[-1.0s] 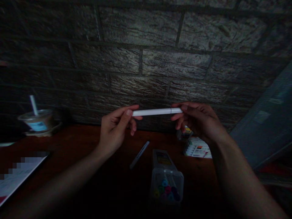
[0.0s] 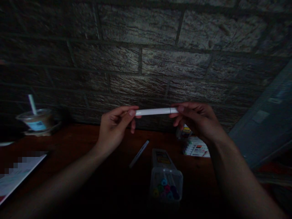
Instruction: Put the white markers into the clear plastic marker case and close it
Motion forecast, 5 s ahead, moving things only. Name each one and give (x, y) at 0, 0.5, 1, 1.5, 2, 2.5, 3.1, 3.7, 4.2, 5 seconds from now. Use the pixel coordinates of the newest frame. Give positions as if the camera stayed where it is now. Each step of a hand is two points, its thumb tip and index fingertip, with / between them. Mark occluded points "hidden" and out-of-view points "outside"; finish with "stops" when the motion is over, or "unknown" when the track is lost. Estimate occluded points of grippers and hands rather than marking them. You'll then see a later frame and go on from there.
white marker with black ends: (156, 111) (156, 112) (155, 113) (155, 110) (155, 117) (155, 112) (156, 111) (156, 115) (155, 112) (155, 129)
left hand: (137, 111)/(139, 107) (138, 112)/(140, 109) (141, 115)/(141, 113) (133, 107)/(138, 107) (146, 122)/(144, 118) (139, 112)/(140, 109) (135, 109)/(140, 107) (144, 117)/(141, 116) (137, 109)/(140, 109) (152, 132)/(152, 124)
right hand: (177, 108)/(172, 106) (175, 110)/(171, 107) (173, 110)/(170, 109) (180, 108)/(172, 105) (166, 119)/(170, 113) (174, 110)/(171, 109) (177, 109)/(173, 106) (171, 113)/(172, 111) (175, 109)/(170, 107) (162, 137)/(159, 132)

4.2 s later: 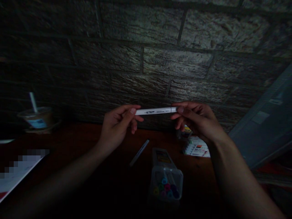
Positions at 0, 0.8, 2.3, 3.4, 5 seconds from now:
white marker with black ends: (156, 111) (157, 128) (157, 123) (150, 129) hidden
left hand: (138, 108)/(142, 108) (153, 131)/(153, 123) (150, 128)/(148, 120) (152, 135)/(151, 133) (153, 139)/(152, 138)
right hand: (176, 109)/(171, 106) (163, 136)/(160, 132) (163, 129)/(167, 126) (170, 127)/(164, 114) unknown

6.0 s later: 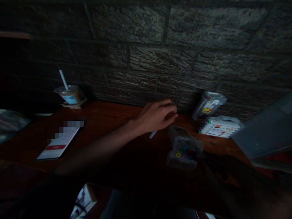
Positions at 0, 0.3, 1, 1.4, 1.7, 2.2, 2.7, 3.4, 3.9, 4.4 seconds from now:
white marker with black ends: (196, 152) (193, 149) (191, 146) stops
white marker with teal end: (156, 131) (156, 131) (156, 131) (159, 127) (162, 106) (176, 88) (181, 86) stops
left hand: (174, 114)/(173, 116) (174, 115)/(172, 115) (167, 117)/(166, 119) (153, 133)/(150, 133) (155, 109)/(154, 112) (168, 86)/(167, 81) (164, 79)/(170, 78) (169, 84)/(171, 81) (166, 80)/(168, 79) (169, 85)/(170, 80)
right hand: (216, 168)/(201, 162) (207, 160)/(202, 159) (210, 159)/(212, 158) (235, 160)/(230, 158) (223, 111)/(215, 111) (196, 85)/(190, 87) (210, 82)/(202, 79) (204, 85)/(202, 84) (204, 86)/(204, 80) (207, 80)/(200, 83)

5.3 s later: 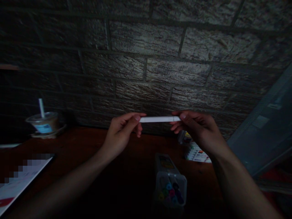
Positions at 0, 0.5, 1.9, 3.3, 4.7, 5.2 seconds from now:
white marker with teal end: (160, 119) (160, 121) (160, 122) (159, 120) (163, 136) (163, 135)
left hand: (142, 116)/(148, 116) (146, 120)/(148, 115) (151, 125)/(149, 115) (137, 115)/(138, 115) (158, 139)/(162, 141) (157, 140)/(158, 141)
right hand: (179, 114)/(172, 116) (174, 119)/(174, 125) (169, 128)/(168, 123) (173, 127)/(170, 120) (167, 139)/(165, 134) (168, 139)/(165, 134)

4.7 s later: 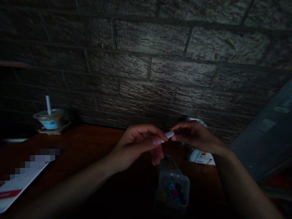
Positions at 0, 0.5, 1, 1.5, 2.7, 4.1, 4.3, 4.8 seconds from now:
white marker with teal end: (167, 136) (167, 135) (168, 122) (164, 139) (164, 145) (172, 133) (169, 133) (169, 131)
left hand: (163, 139)/(166, 140) (162, 140)/(162, 141) (152, 123)/(156, 121) (159, 140)/(164, 139) (160, 143)/(163, 142) (156, 135)/(162, 130) (156, 136)/(161, 130) (158, 138)/(162, 129)
right hand: (171, 139)/(168, 134) (171, 139)/(169, 134) (179, 125)/(178, 121) (164, 148)/(161, 139) (169, 153)/(169, 147) (181, 137)/(176, 131) (179, 140)/(173, 133) (182, 135)/(179, 131)

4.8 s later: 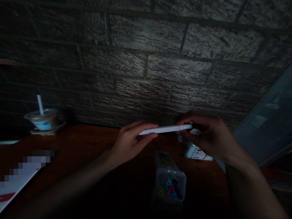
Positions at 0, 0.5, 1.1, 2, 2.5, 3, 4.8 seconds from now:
white marker with teal end: (166, 129) (169, 133) (172, 135) (189, 150) (180, 150) (169, 161) hidden
left hand: (155, 136)/(159, 127) (159, 139)/(161, 134) (158, 140)/(160, 141) (163, 148)/(168, 143) (157, 146)/(162, 139) (143, 162)/(149, 152) (146, 164)/(150, 161)
right hand: (178, 132)/(175, 128) (174, 134)/(169, 129) (172, 137)/(171, 134) (212, 160)/(207, 152) (199, 160)/(196, 151) (189, 166)/(188, 159) unknown

